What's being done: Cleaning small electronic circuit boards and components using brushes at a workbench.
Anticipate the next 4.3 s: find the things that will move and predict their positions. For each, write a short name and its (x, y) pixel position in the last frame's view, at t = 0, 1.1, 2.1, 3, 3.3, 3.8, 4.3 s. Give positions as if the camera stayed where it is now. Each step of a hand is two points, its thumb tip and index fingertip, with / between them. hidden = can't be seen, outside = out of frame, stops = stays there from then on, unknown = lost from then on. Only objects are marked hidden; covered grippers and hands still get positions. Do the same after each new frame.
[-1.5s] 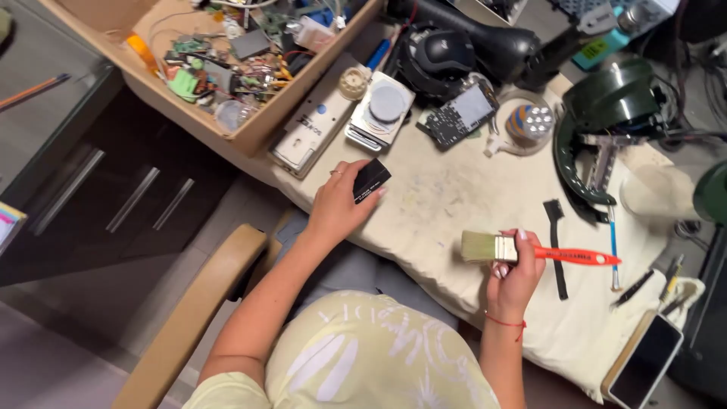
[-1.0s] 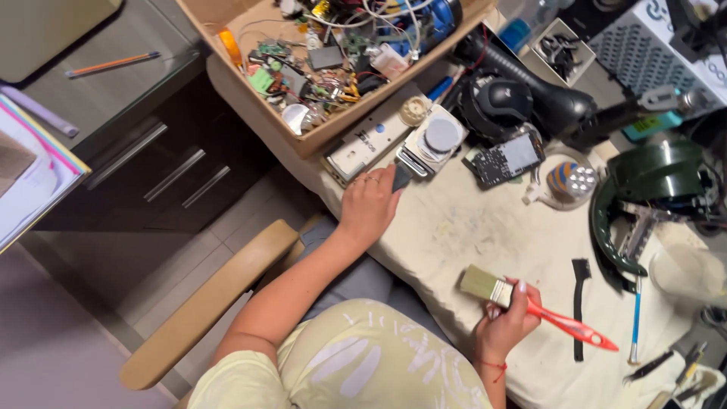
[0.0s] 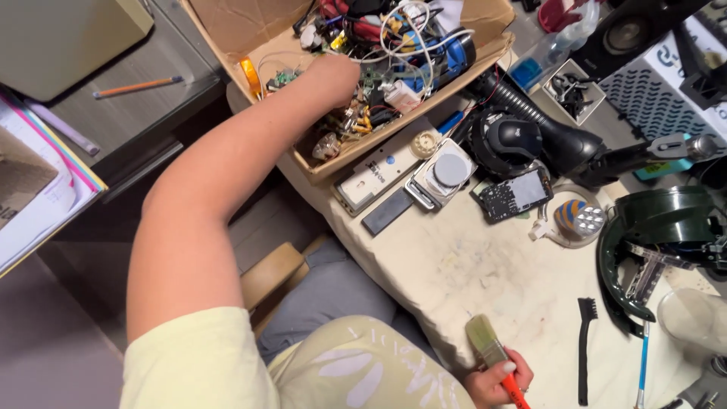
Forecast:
orange-handled paintbrush: (507, 377) (504, 378) (543, 361) (559, 355) (505, 328) (508, 299) (506, 299)
small gray battery with wires: hidden (349, 88) (482, 235) (477, 274) (471, 271) (464, 271) (464, 265)
left hand: (337, 87)/(340, 90) (351, 94)/(344, 92) (476, 228)/(493, 239) (470, 290)/(480, 231) (458, 281)/(478, 248) (458, 287)/(469, 252) (463, 284)/(468, 249)
right hand: (513, 363)/(507, 353) (506, 361)/(502, 350) (536, 338)/(523, 324) (541, 324)/(551, 310) (481, 299)/(486, 287) (487, 277)/(478, 274) (477, 277)/(476, 270)

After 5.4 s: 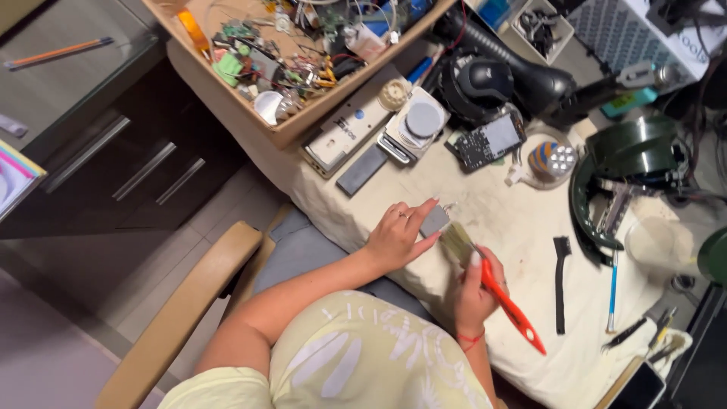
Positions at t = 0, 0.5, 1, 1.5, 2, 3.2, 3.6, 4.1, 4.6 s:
orange-handled paintbrush: (493, 285) (480, 297) (483, 292) (475, 295) (475, 299) (539, 293) (545, 278) (540, 278) (540, 275)
small gray battery with wires: (433, 220) (382, 187) stops
light green plastic electronic module: (228, 69) (228, 69) hidden hidden hidden (452, 227) stops
left hand: (438, 230)/(435, 201) (384, 195)/(381, 192) (258, 54)/(254, 44) (230, 64)/(231, 64) (245, 51)/(240, 22) (441, 238)/(449, 209) (446, 236)/(458, 216) stops
right hand: (475, 256)/(478, 250) (469, 270)/(472, 261) (475, 287)/(493, 271) (469, 290)/(484, 274) (469, 291)/(484, 275) (529, 267)/(523, 251) (527, 253)/(512, 241) stops

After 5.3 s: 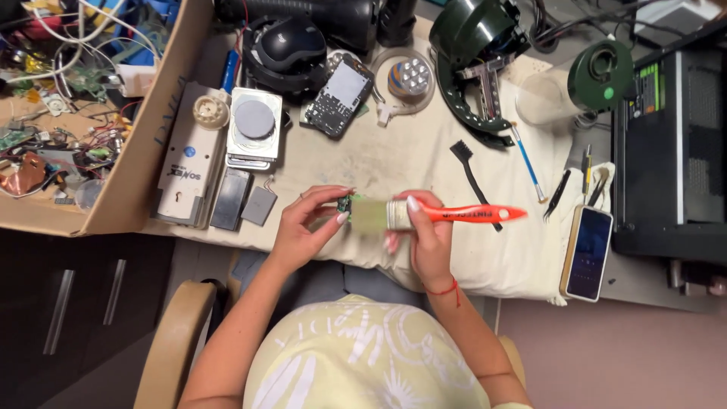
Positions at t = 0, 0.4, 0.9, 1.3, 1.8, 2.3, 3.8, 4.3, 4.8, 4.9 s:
orange-handled paintbrush: (435, 214) (431, 212) (429, 215) (430, 212) (433, 205) (416, 211) (412, 208) (412, 203) (399, 206) (401, 204)
light green plastic electronic module: (346, 206) (343, 202) (348, 209) (347, 207) (337, 206) (318, 213) (332, 206) (329, 216) stops
left hand: (345, 215)/(346, 192) (341, 212)/(343, 190) (342, 214)/(343, 192) (340, 211)/(340, 190) (332, 213)/(331, 191) (322, 216)/(327, 198) (326, 219)/(330, 195) (336, 226)/(330, 202) stops
right hand: (416, 202)/(400, 196) (407, 198)/(395, 191) (405, 199)/(399, 183) (409, 194)/(402, 178) (412, 190)/(403, 177) (397, 204)/(381, 203) (379, 197)/(371, 194) (382, 188)/(373, 187) (367, 191)/(363, 188) (366, 190)/(360, 188)

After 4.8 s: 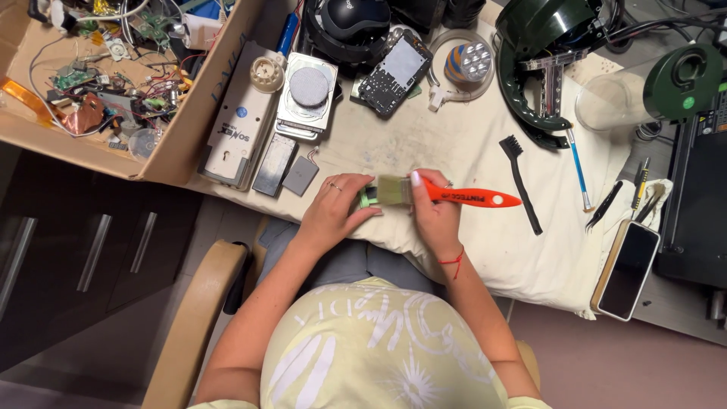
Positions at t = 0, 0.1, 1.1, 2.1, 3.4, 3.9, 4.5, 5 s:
orange-handled paintbrush: (445, 194) (448, 192) (449, 199) (470, 200) (459, 189) (449, 192) (458, 201) (438, 200)
light green plastic electronic module: (368, 195) (369, 195) (371, 207) (380, 208) (374, 200) stops
left hand: (378, 209)/(372, 178) (378, 209)/(372, 178) (377, 210)/(373, 200) (379, 213)/(375, 205) (376, 217)/(374, 187) (372, 212)/(368, 173) (371, 211)/(368, 187) (369, 209)/(365, 189)
right hand: (415, 174)/(410, 171) (414, 174)/(407, 171) (418, 187)/(418, 181) (431, 185)/(433, 179) (424, 175)/(425, 174) (414, 178)/(416, 175) (427, 185)/(429, 179) (394, 191)/(399, 180)

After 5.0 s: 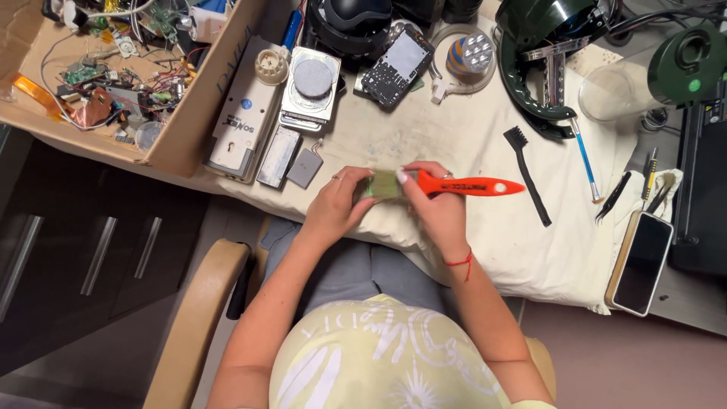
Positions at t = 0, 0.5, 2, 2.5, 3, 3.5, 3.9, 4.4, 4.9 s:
orange-handled paintbrush: (443, 185) (441, 199) (465, 172) (461, 141) (470, 131) (472, 126) (467, 123) (452, 124) (451, 122)
light green plastic electronic module: (376, 186) (380, 184) (371, 178) (370, 171) (351, 163) (273, 154) stops
small green circuit board: (81, 73) (81, 73) (81, 73) (81, 73) (81, 73) (81, 73) (81, 73) (81, 73) (63, 55)
left hand: (373, 199)/(369, 177) (379, 199)/(369, 179) (374, 190)/(356, 192) (371, 185)/(352, 190) (361, 177)/(335, 184) (277, 164)/(262, 169) (214, 158)/(208, 161) (34, 65)/(49, 47) (69, 86)/(66, 71)
right hand: (398, 177)/(403, 166) (409, 176)/(412, 166) (422, 169)/(421, 163) (415, 162)/(412, 151) (434, 136)/(430, 132) (441, 120)/(437, 119) (435, 117)/(430, 115) (419, 115)/(423, 116) (418, 116)/(422, 116)

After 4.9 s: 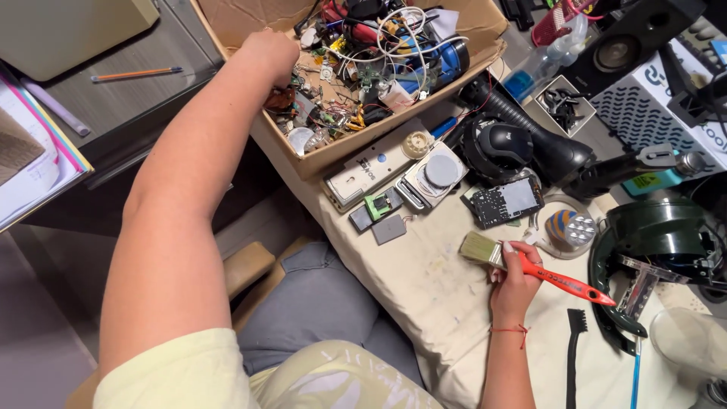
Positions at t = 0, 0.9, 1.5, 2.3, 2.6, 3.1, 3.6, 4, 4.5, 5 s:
orange-handled paintbrush: (534, 270) (533, 267) (540, 273) (536, 278) (531, 277) (545, 279) (544, 280) (537, 274) (513, 278) (520, 281)
small green circuit board: (292, 57) (301, 24) (426, 154) (453, 250) (446, 252) (445, 249) (455, 257) (451, 256) (447, 261) (447, 260)
left hand: (277, 74)/(282, 64) (306, 16)/(305, 15) (422, 169)/(429, 145) (452, 261)/(462, 240) (445, 258)/(449, 246) (441, 261)/(447, 227) (449, 273)/(463, 240) (448, 275)/(456, 232) stops
right hand: (507, 247)/(511, 249) (508, 246)/(510, 245) (514, 250)/(516, 251) (518, 263)/(511, 252) (510, 260)/(506, 250) (525, 259)/(520, 250) (518, 256)/(517, 248) (493, 255)/(507, 242) (471, 261)/(481, 249) (482, 256)/(493, 249)

